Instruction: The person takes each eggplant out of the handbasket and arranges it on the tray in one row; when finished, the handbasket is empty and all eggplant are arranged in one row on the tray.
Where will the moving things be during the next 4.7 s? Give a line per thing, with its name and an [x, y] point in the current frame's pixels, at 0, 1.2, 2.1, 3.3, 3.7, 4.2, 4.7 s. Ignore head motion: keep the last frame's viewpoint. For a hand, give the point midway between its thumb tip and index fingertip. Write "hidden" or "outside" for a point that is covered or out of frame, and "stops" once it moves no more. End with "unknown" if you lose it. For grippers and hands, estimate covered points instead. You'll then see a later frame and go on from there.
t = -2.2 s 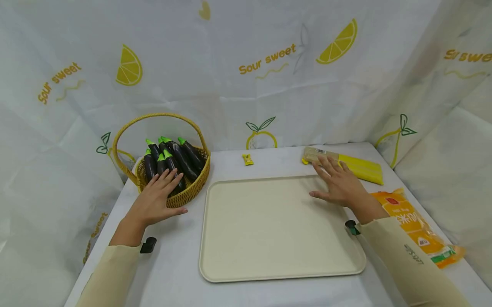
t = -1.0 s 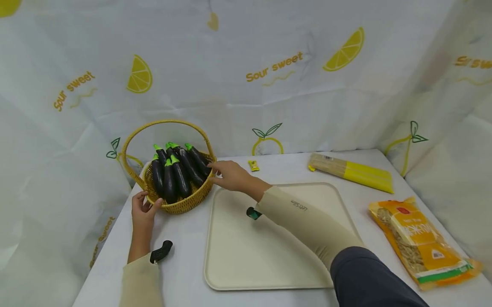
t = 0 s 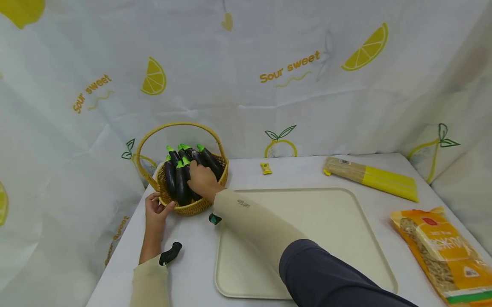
eggplant with green stem: [191, 177] [236, 190] [232, 216] hidden [230, 229] stops
eggplant with green stem: [181, 183] [181, 183] [181, 183] [181, 186] [182, 184] [182, 181] [203, 180]
right hand: [196, 174] [244, 179] [238, 204] [191, 176] [187, 177] [188, 172] [208, 170]

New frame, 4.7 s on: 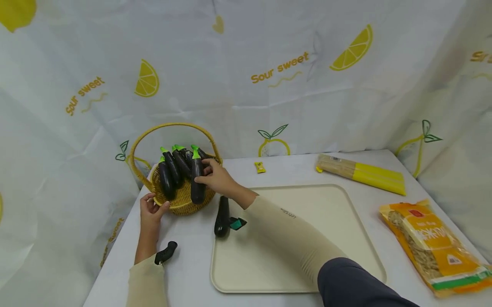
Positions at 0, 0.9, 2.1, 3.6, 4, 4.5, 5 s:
eggplant with green stem: [198, 178] [236, 210] [237, 218] stops
slender eggplant with dark stem: [189, 158] [189, 158] [198, 170] [214, 166] [247, 189] [249, 212] [250, 213]
right hand: [203, 170] [242, 199] [203, 169] [220, 160] [253, 182] [259, 200] [257, 206]

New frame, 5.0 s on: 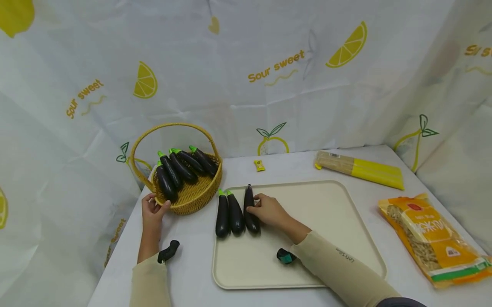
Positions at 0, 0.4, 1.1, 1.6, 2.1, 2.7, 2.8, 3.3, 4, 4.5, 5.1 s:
eggplant with green stem: [204, 161] [204, 161] [204, 161] [197, 155] [194, 152] [208, 166] [214, 166] [253, 179] [266, 208] [266, 209] [267, 215]
right hand: [257, 204] [255, 193] [204, 166] [206, 160] [203, 157] [213, 161] [220, 162] [260, 175] [272, 202] [268, 186] [203, 166]

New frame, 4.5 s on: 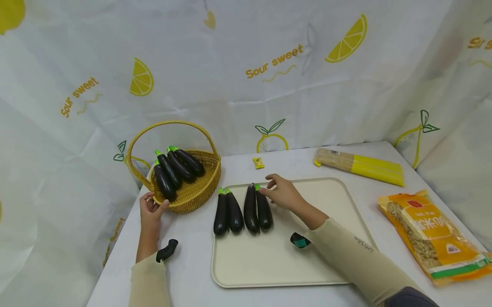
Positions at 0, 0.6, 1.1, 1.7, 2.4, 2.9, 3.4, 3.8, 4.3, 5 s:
eggplant with green stem: [190, 162] [189, 160] [185, 157] [187, 155] [211, 162] [253, 173] [279, 186] [284, 205] [280, 210] [277, 213]
right hand: [267, 184] [201, 164] [196, 161] [200, 160] [220, 166] [261, 179] [288, 192] [292, 205] [288, 206] [246, 177]

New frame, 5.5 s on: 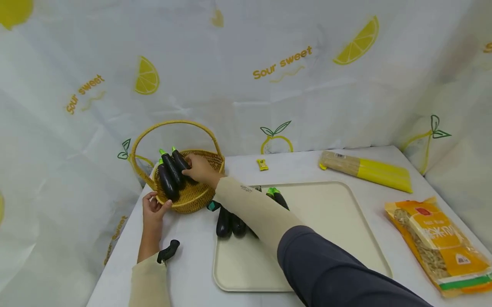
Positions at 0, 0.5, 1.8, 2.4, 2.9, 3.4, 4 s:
eggplant with green stem: [183, 165] [183, 162] [251, 180] [297, 200] [298, 212] [301, 215] [302, 209]
right hand: [189, 166] [193, 166] [257, 180] [302, 198] [301, 208] [301, 194] [245, 183]

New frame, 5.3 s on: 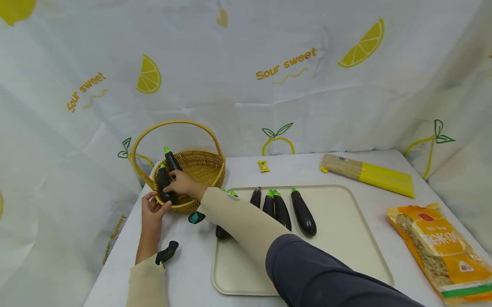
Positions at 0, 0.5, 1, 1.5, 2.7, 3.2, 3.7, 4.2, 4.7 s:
eggplant with green stem: [165, 183] [173, 179] [207, 177] [260, 179] [317, 216] [317, 217] [321, 216] [325, 216] [325, 216]
right hand: [171, 182] [176, 179] [211, 176] [266, 180] [323, 213] [322, 208] [277, 180] [202, 170] [182, 173]

